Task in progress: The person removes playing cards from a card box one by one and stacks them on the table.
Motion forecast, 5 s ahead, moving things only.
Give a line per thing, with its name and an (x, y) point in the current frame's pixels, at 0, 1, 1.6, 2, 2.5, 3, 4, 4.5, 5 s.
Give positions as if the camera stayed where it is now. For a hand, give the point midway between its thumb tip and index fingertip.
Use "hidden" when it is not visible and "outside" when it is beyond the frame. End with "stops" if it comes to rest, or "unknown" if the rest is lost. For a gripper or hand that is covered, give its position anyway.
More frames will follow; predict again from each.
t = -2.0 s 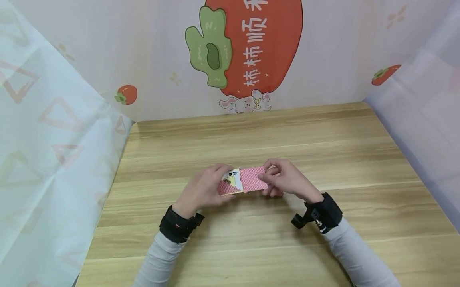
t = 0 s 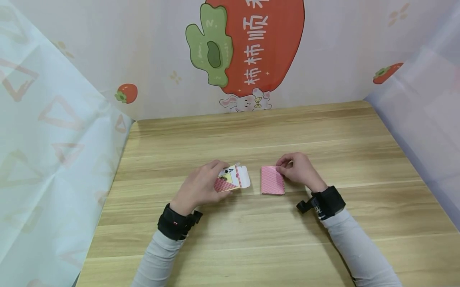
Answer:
playing card box: (228, 179) (234, 183) (239, 187) (238, 186) (228, 179) (225, 175) (227, 177) (229, 178) (235, 183)
red-backed playing card: hidden hidden hidden (254, 185) (256, 175) (262, 170) (272, 180) (273, 186) (273, 186)
left hand: (226, 181) (234, 186) (239, 189) (238, 188) (230, 182) (224, 178) (227, 181) (228, 181) (236, 185)
right hand: (275, 169) (255, 175) (249, 187) (250, 186) (260, 174) (270, 163) (274, 170) (272, 167) (252, 178)

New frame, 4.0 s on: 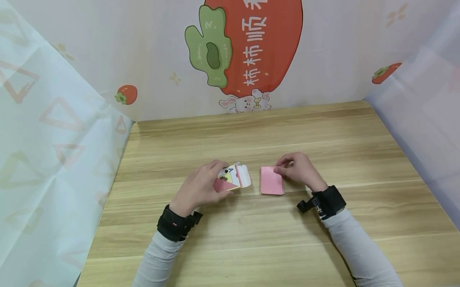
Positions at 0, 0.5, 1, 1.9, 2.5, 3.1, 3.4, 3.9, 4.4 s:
playing card box: (227, 178) (228, 179) (235, 183) (235, 184) (226, 176) (226, 177) (226, 178) (227, 178) (231, 181)
red-backed playing card: hidden hidden hidden (251, 181) (260, 169) (272, 178) (271, 179) (272, 181) (274, 187)
left hand: (226, 181) (228, 182) (235, 185) (235, 185) (224, 179) (225, 180) (226, 180) (226, 180) (231, 183)
right hand: (273, 170) (272, 168) (252, 179) (249, 182) (268, 164) (274, 166) (273, 168) (273, 169) (262, 168)

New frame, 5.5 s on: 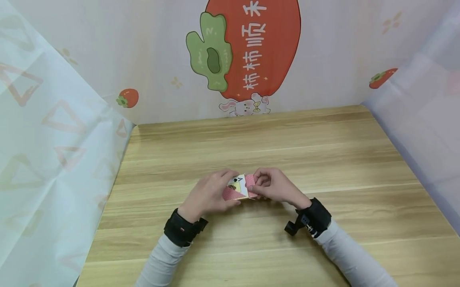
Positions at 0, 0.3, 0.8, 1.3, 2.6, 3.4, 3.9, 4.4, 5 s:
playing card box: (235, 188) (231, 185) (226, 181) (226, 181) (227, 182) (233, 186) (239, 191) (239, 190) (227, 182)
red-backed playing card: (252, 186) (252, 181) (255, 173) (268, 174) (271, 183) (275, 190) stops
red-backed playing card: hidden hidden hidden hidden hidden hidden hidden (254, 188) (252, 177)
left hand: (236, 190) (232, 187) (225, 183) (225, 184) (226, 184) (233, 188) (240, 193) (239, 193) (228, 185)
right hand: (249, 189) (252, 183) (264, 171) (271, 166) (272, 173) (259, 176) (249, 189) (250, 188) (261, 174)

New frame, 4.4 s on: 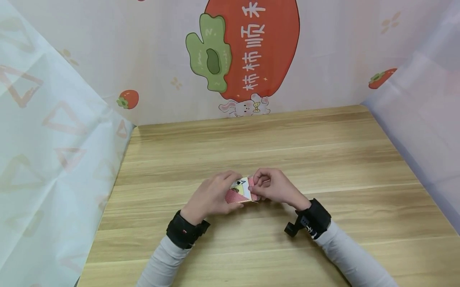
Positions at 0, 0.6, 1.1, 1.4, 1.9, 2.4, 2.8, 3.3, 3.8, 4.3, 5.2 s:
playing card box: (239, 191) (227, 183) (226, 180) (226, 181) (226, 182) (226, 181) (226, 182) (231, 186) (237, 190) (239, 192) (227, 183)
red-backed playing card: (254, 188) (252, 177) (267, 179) (270, 181) (271, 183) (271, 183) (271, 184) (272, 189) stops
left hand: (239, 193) (228, 185) (224, 184) (225, 184) (226, 184) (226, 184) (226, 185) (230, 188) (238, 192) (240, 194) (227, 185)
right hand: (250, 189) (261, 175) (270, 168) (272, 170) (273, 172) (273, 173) (272, 174) (262, 173) (251, 187) (250, 191) (266, 170)

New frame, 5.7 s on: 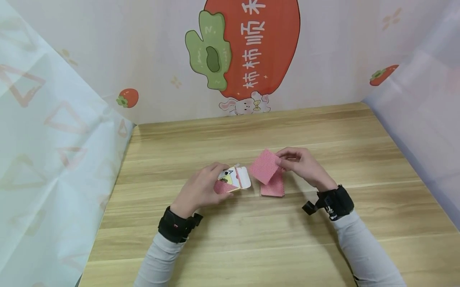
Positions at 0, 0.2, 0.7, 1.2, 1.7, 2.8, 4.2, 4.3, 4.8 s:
playing card box: (228, 180) (228, 180) (228, 181) (228, 182) (228, 182) (230, 182) (238, 187) (236, 187) (226, 179)
red-backed playing card: (264, 167) (269, 170) (272, 180) (271, 181) (272, 182) (272, 188) stops
red-backed playing card: hidden hidden hidden hidden hidden hidden (253, 185) (254, 183) (256, 174)
left hand: (227, 183) (227, 183) (228, 184) (228, 184) (229, 184) (230, 185) (238, 189) (236, 188) (226, 182)
right hand: (273, 161) (275, 161) (275, 169) (273, 171) (273, 172) (271, 169) (251, 187) (253, 185) (267, 169)

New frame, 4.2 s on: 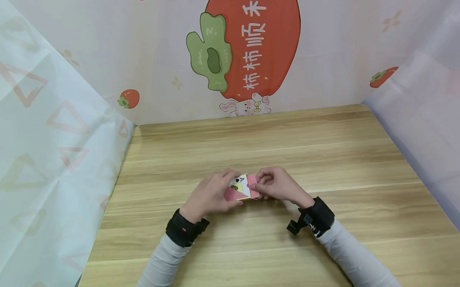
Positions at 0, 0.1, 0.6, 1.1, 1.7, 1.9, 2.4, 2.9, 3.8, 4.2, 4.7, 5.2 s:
playing card box: (238, 188) (236, 187) (227, 179) (227, 180) (227, 180) (227, 180) (228, 180) (229, 182) (238, 188) (239, 189) (238, 189) (234, 185)
red-backed playing card: (253, 186) (254, 184) (256, 174) (272, 176) (271, 182) (272, 183) stops
left hand: (238, 190) (236, 189) (226, 182) (226, 183) (227, 183) (227, 183) (227, 184) (229, 185) (239, 191) (240, 192) (239, 191) (234, 187)
right hand: (251, 188) (253, 186) (267, 170) (274, 165) (274, 170) (274, 171) (274, 172) (269, 170) (249, 187) (250, 190) (250, 191) (255, 184)

